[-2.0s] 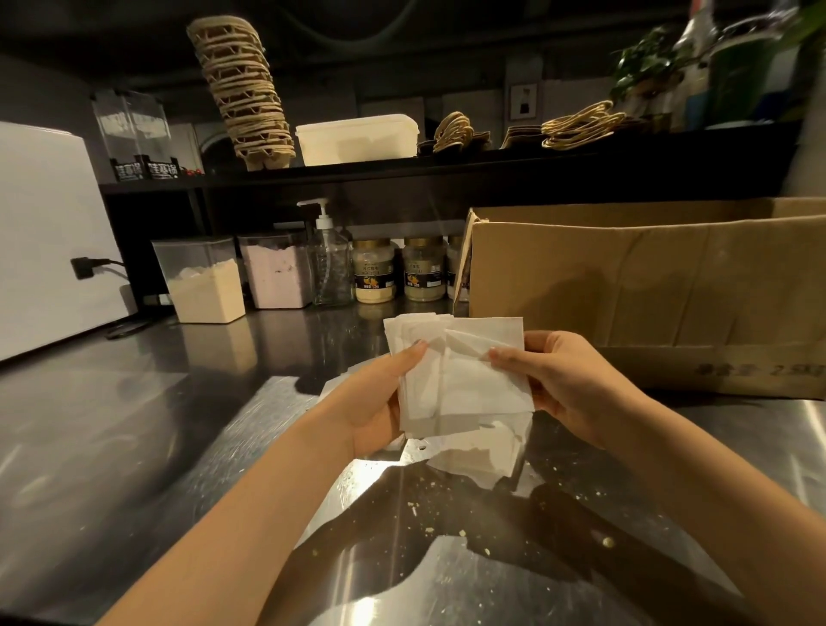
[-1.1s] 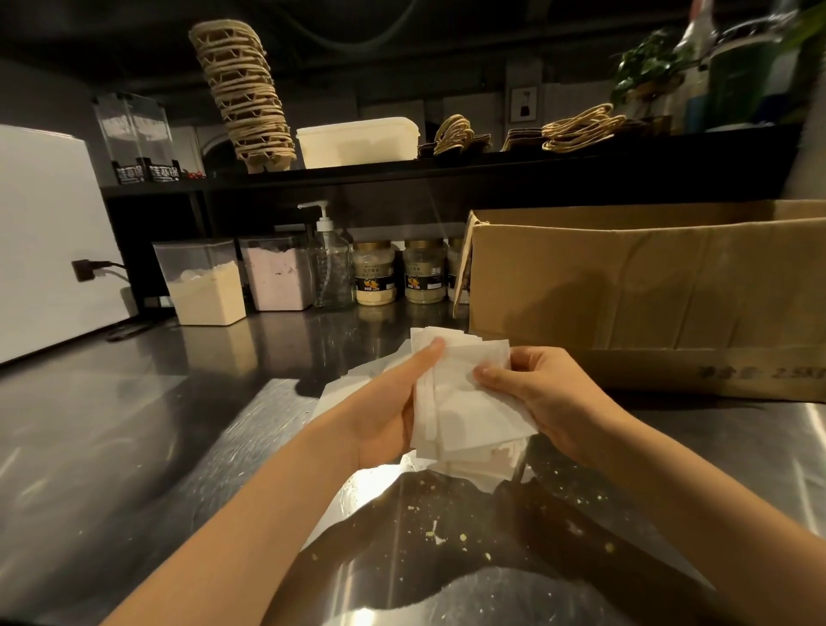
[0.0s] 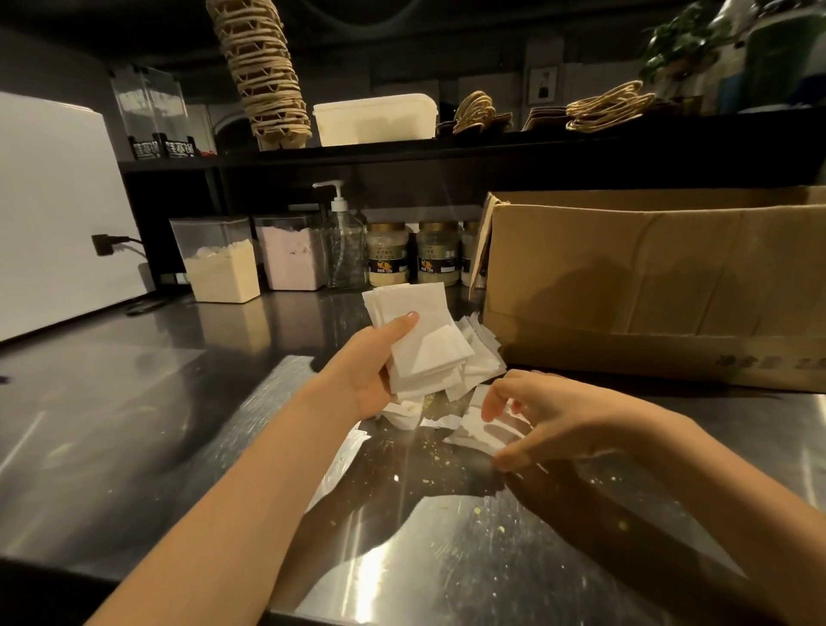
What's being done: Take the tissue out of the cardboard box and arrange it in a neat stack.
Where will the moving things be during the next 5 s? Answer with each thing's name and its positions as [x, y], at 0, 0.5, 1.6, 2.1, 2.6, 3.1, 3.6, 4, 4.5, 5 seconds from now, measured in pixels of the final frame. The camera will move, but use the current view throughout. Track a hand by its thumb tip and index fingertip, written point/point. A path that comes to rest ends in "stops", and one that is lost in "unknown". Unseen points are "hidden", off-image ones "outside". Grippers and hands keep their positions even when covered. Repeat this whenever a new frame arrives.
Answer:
stack of white tissues: [417, 339] [416, 341] [459, 365] [478, 368] [465, 355] [503, 392] [505, 391] [506, 393] [502, 395] [495, 392]
folded white tissue: [488, 426] [491, 404] [503, 359] [496, 358] hidden hidden hidden hidden hidden hidden
left hand: [418, 321]/[419, 320] [416, 329]/[410, 324] [459, 332]/[473, 337] [468, 316]/[487, 336] [465, 327]/[475, 324] [489, 397]/[483, 354] [497, 397]/[490, 349] [500, 402]/[493, 340] [497, 401]/[490, 337] [490, 391]/[471, 317]
right hand: [487, 459]/[473, 415] [498, 414]/[483, 392] [497, 339]/[489, 343] [495, 342]/[496, 361] [455, 375]/[469, 360] [514, 407]/[503, 365] [521, 405]/[495, 356] [509, 404]/[490, 352] [506, 398]/[492, 352] [512, 392]/[499, 335]

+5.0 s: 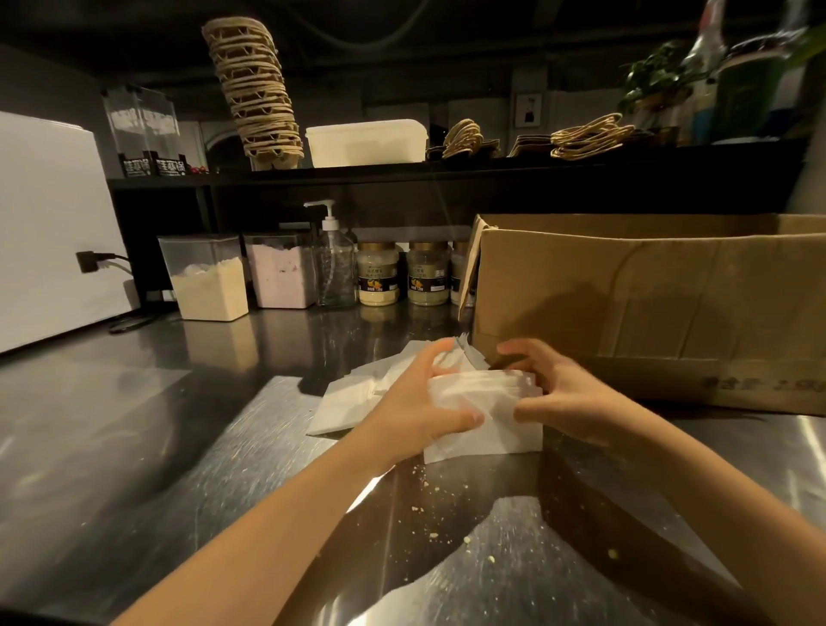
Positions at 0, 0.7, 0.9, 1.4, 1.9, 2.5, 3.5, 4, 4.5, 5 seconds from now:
stack of white tissues: [484, 416] [487, 416] [488, 429] [466, 392] [362, 322] [335, 345] [334, 346] [368, 365] [404, 385] [397, 388]
loose bunch of white tissues: hidden hidden hidden hidden [445, 379] [426, 362] [422, 364] [435, 343] [437, 354] [433, 378]
folded white tissue: hidden hidden hidden hidden hidden hidden hidden [446, 448] [455, 478] [455, 478]
left hand: [480, 415]/[460, 339] [469, 376]/[438, 321] [476, 380]/[457, 326] [468, 363]/[471, 368] [364, 312]/[367, 311] [337, 335]/[337, 329] [335, 337]/[331, 330] [371, 349]/[377, 344] [401, 370]/[421, 371] [390, 365]/[399, 367]
right hand: [501, 416]/[488, 357] [492, 415]/[478, 402] [468, 406]/[462, 411] [464, 375]/[457, 379] [451, 377]/[451, 352] [416, 396]/[400, 368] [436, 342]/[431, 342] [438, 318]/[424, 314] [451, 337]/[438, 319] [424, 363]/[418, 358]

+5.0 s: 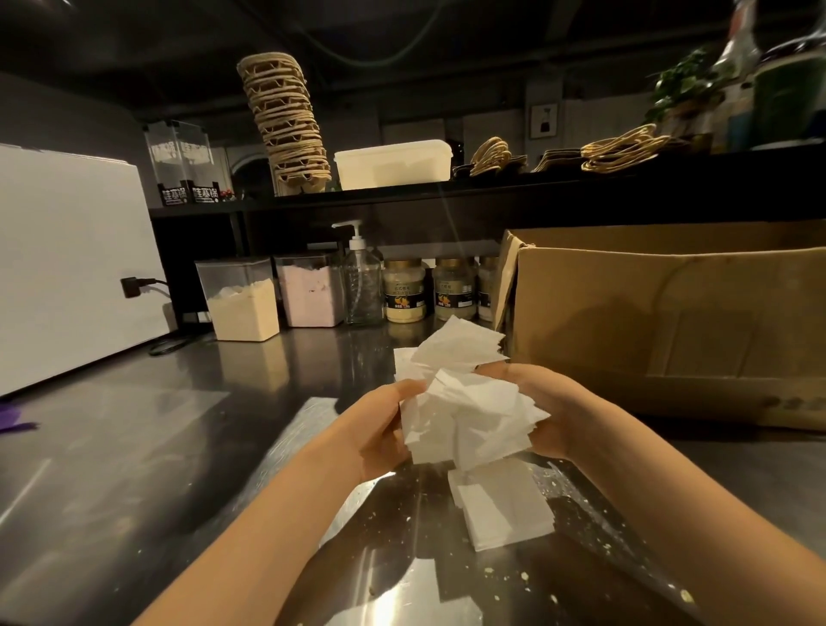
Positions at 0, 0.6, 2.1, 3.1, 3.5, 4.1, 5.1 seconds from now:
stack of white tissues: [436, 410] [441, 409] [455, 417] [447, 414] [444, 416] [434, 407] [433, 391]
loose bunch of white tissues: [475, 400] [486, 409] [474, 401] [461, 403] [456, 404] [453, 387] [463, 388]
left hand: [430, 387]/[438, 388] [427, 379]/[447, 387] [448, 387]/[467, 391] [442, 377]/[452, 386] [445, 383]/[455, 388] [431, 378]/[443, 382] [421, 368]/[425, 363]
right hand: [465, 385]/[458, 380] [468, 393]/[467, 390] [463, 351]/[461, 357] [462, 353]/[461, 358] [457, 351]/[467, 351] [483, 346]/[479, 346] [483, 366]/[483, 357]

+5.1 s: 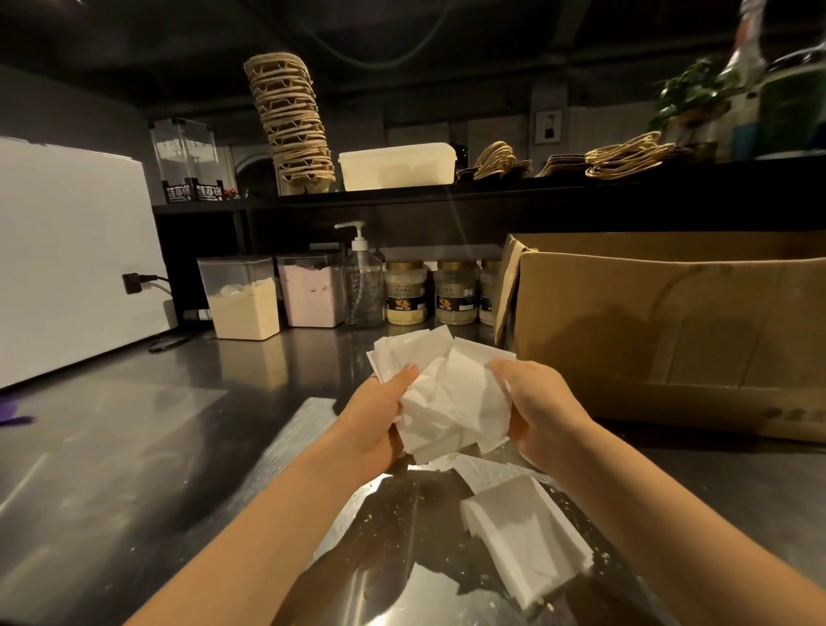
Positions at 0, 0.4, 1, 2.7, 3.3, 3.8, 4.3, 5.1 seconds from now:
stack of white tissues: [432, 394] [429, 390] [427, 395] [424, 408] [434, 413] [442, 417] [449, 420] [420, 404]
left hand: [421, 371]/[425, 365] [414, 365]/[414, 353] [419, 370]/[420, 363] [421, 380]/[425, 384] unknown
right hand: [483, 370]/[483, 360] [456, 372]/[457, 366] [481, 355]/[479, 354] [464, 359]/[443, 363] unknown

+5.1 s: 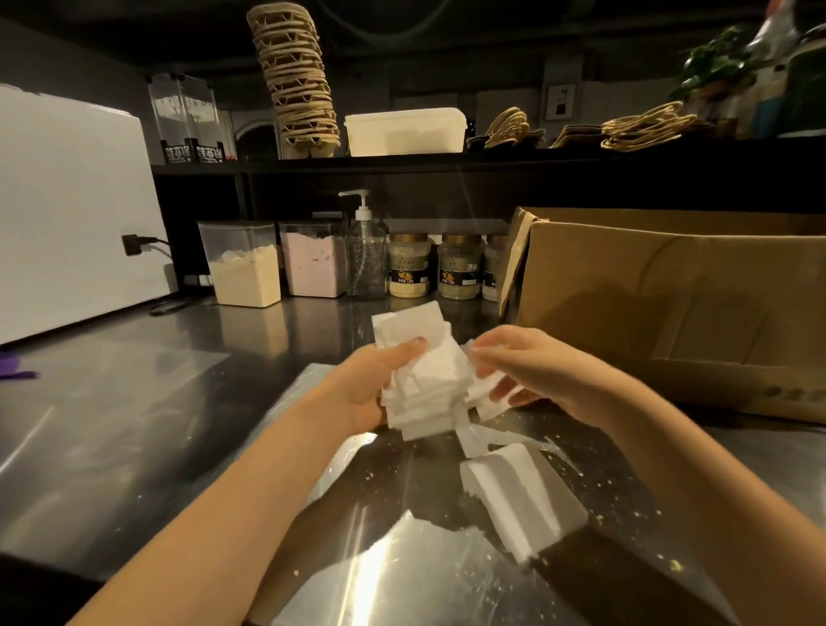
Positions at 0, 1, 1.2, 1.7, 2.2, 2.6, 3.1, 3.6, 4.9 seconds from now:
stack of white tissues: [423, 372] [418, 375] [431, 384] [431, 380] [435, 388] [443, 384] [427, 367] [482, 376] [498, 424]
folded white tissue: [523, 498] [468, 355] [463, 373] [465, 350] [451, 333] [446, 370] hidden hidden hidden
left hand: [428, 348]/[435, 351] [425, 353]/[428, 348] [442, 359]/[451, 356] [436, 358]/[444, 350] [440, 355]/[449, 353] [428, 315]/[466, 343] [431, 335]/[430, 334] [458, 382]/[452, 346] [488, 422]/[475, 350]
right hand: [460, 353]/[461, 354] [477, 346]/[477, 332] [464, 356]/[467, 337] [463, 352]/[473, 332] [456, 355]/[462, 289] [442, 369]/[469, 302] [428, 354]/[470, 299] [491, 389]/[507, 331] [511, 420]/[512, 346]

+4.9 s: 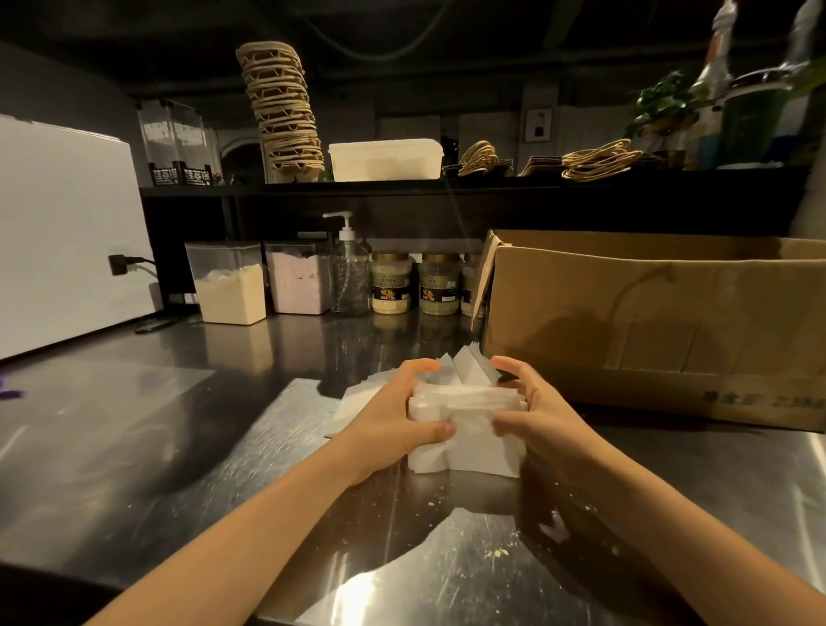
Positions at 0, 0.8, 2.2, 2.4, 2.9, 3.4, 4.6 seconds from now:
stack of white tissues: [467, 430] [467, 423] [440, 341] [427, 303] [376, 97] [353, 97] [360, 146]
left hand: [458, 428]/[447, 363] [453, 432]/[435, 353] [446, 308]/[428, 264] [437, 267]/[431, 247] [382, 81]/[391, 103] [356, 74]/[364, 92] [352, 140]/[351, 149]
right hand: [479, 427]/[480, 358] [485, 429]/[476, 366] [442, 316]/[436, 314] [435, 279]/[431, 281] [380, 76]/[383, 73] [364, 71]/[369, 93] [368, 142]/[371, 146]

